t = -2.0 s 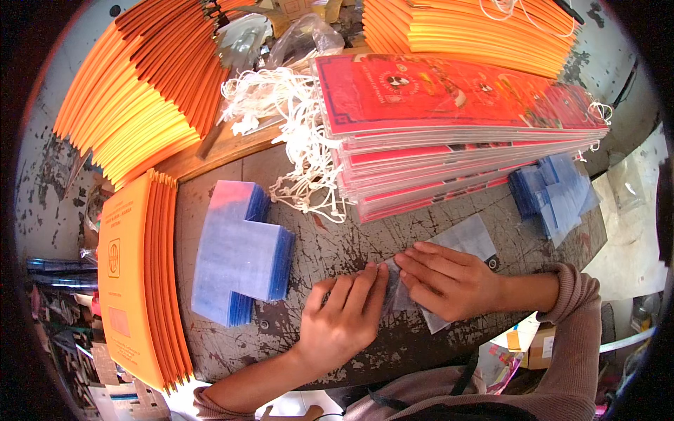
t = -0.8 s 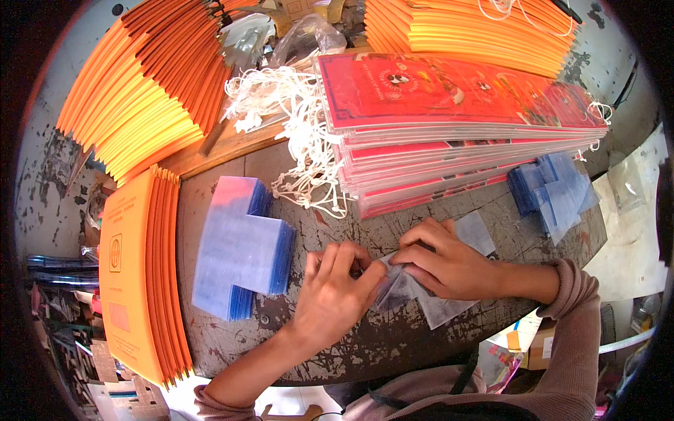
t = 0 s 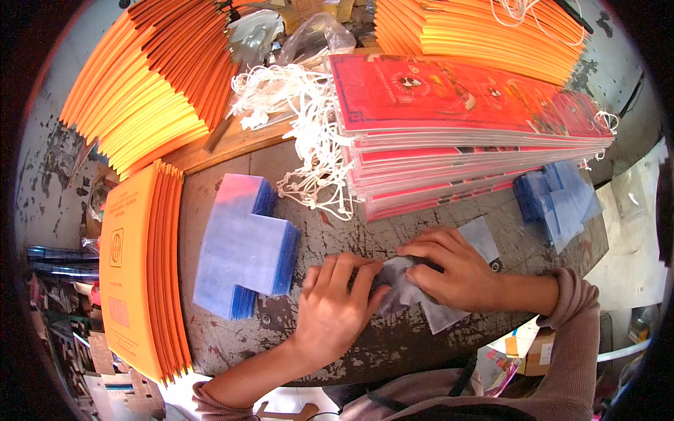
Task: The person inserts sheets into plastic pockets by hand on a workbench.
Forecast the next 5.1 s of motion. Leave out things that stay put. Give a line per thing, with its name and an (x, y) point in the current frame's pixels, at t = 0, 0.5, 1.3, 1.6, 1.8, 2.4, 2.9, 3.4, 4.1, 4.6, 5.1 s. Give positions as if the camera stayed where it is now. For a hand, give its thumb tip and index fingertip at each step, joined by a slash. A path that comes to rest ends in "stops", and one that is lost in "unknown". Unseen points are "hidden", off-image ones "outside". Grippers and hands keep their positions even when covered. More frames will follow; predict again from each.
left hand: (380, 292)/(378, 269) (377, 288)/(375, 267) (391, 298)/(388, 289) (379, 289)/(376, 258) (377, 290)/(374, 271) (370, 279)/(369, 255) (373, 284)/(373, 265) (371, 284)/(366, 257) (369, 278)/(365, 265) (379, 300)/(385, 287) (375, 284)/(375, 270)
right hand: (416, 281)/(416, 271) (415, 286)/(416, 275) (418, 287)/(417, 276) (423, 289)/(413, 274) (420, 284)/(406, 275) (422, 294)/(414, 284) (422, 295)/(409, 280) (420, 287)/(407, 276) (417, 290)/(407, 280) (417, 294)/(411, 282) (419, 294)/(402, 279)

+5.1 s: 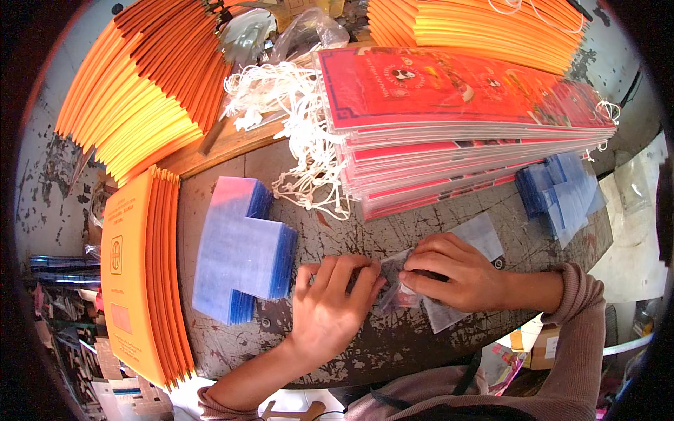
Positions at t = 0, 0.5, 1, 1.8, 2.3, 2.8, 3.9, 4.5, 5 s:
left hand: (375, 284)/(374, 269) (374, 283)/(374, 273) (372, 280)/(378, 254) (376, 283)/(372, 260) (374, 281)/(378, 261) (372, 280)/(376, 258) (384, 288)/(378, 283) (374, 288)/(366, 269) (373, 286)/(372, 271)

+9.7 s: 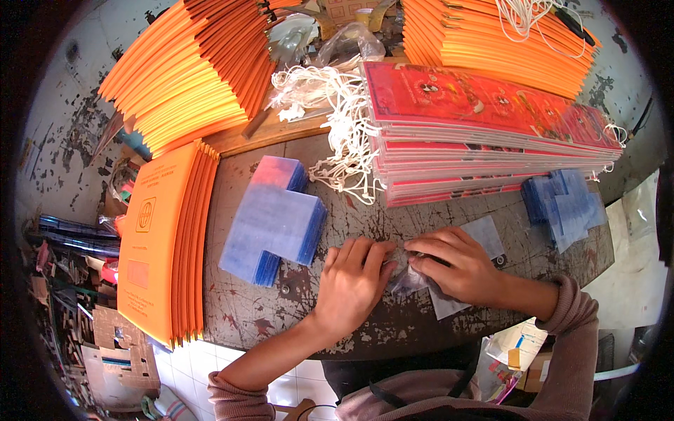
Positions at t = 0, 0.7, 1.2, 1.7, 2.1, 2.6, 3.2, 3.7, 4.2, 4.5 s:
thin bunch of clear T-shaped plastic pockets: (445, 265) (446, 264) (450, 265) (459, 261) (455, 260) (450, 261) (458, 269) (602, 199) (575, 206) (577, 207)
left hand: (388, 265)/(390, 249) (386, 272)/(383, 250) (388, 270)/(389, 244) (386, 258)/(399, 251) (395, 275)/(402, 266) (370, 273)/(396, 263) (378, 260)/(387, 270) (376, 244)/(378, 245) (549, 262)/(551, 205) (550, 240)/(542, 184)
right hand: (425, 278)/(415, 263) (424, 279)/(416, 266) (423, 279)/(420, 274) (433, 264)/(442, 277) (429, 279)/(439, 290) (428, 277)/(436, 286) (421, 270)/(426, 259) (609, 207)/(606, 204) (596, 198)/(589, 201) (601, 205)/(590, 200)

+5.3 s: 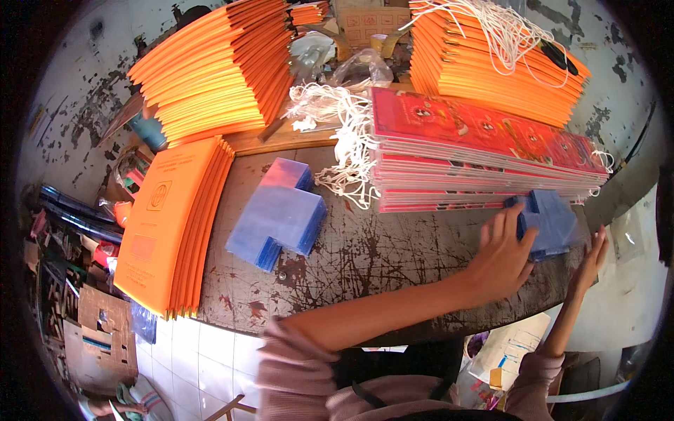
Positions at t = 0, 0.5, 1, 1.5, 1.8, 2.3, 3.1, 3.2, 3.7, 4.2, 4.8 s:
stack of bluish T-shaped plastic pockets: (276, 212) (276, 212) (281, 208) (282, 208) (282, 208) (281, 208) (277, 208) (277, 208) (308, 256) (405, 285) (524, 250)
left hand: (525, 267)/(533, 226) (281, 248)/(244, 197) (270, 245)/(227, 194) (272, 248)/(237, 193) (272, 252)/(234, 190) (266, 250)/(235, 186) (261, 248)/(232, 182) (258, 249)/(227, 183) (298, 310)/(245, 255) (368, 332)/(360, 270) (392, 318)/(388, 280)
right hand: (603, 237)/(601, 226) (599, 291)/(606, 280) (558, 329)/(575, 304) (542, 304)/(542, 289) (495, 290)/(497, 284) (465, 288)/(469, 277) (463, 289)/(468, 277) (462, 289)/(468, 278) (416, 325)/(435, 279) (420, 318)/(429, 295) (519, 294)/(537, 283)

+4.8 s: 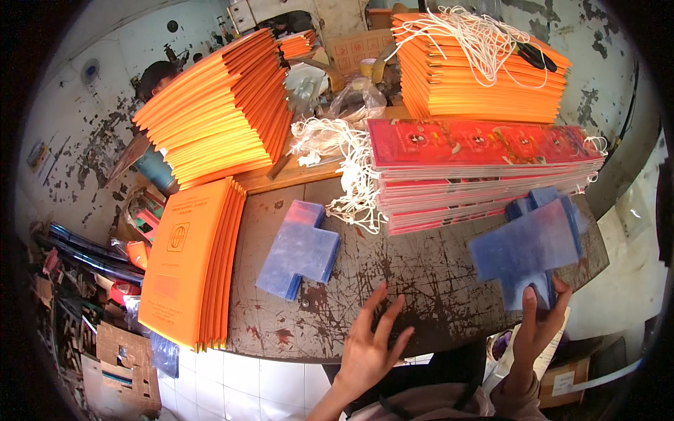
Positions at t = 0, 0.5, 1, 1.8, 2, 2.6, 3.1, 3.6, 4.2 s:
stack of bluish T-shaped plastic pockets: (526, 249) (429, 304) (427, 305) (424, 302) (426, 304) (429, 302) stops
left hand: (408, 332)/(400, 298) (390, 346)/(349, 285) (392, 345)/(364, 286) (391, 340)/(364, 271) (393, 335)/(372, 268) (388, 330)/(382, 267) (387, 322)/(380, 274) (390, 310)/(384, 280) (392, 313)/(384, 292)
right hand: (525, 292)/(542, 278) (437, 344)/(444, 330) (422, 348)/(430, 335) (475, 306)/(455, 263) (471, 300)/(439, 256) (472, 301)/(454, 261) (462, 303)/(452, 250) (409, 305)/(405, 282) (416, 302)/(409, 282)

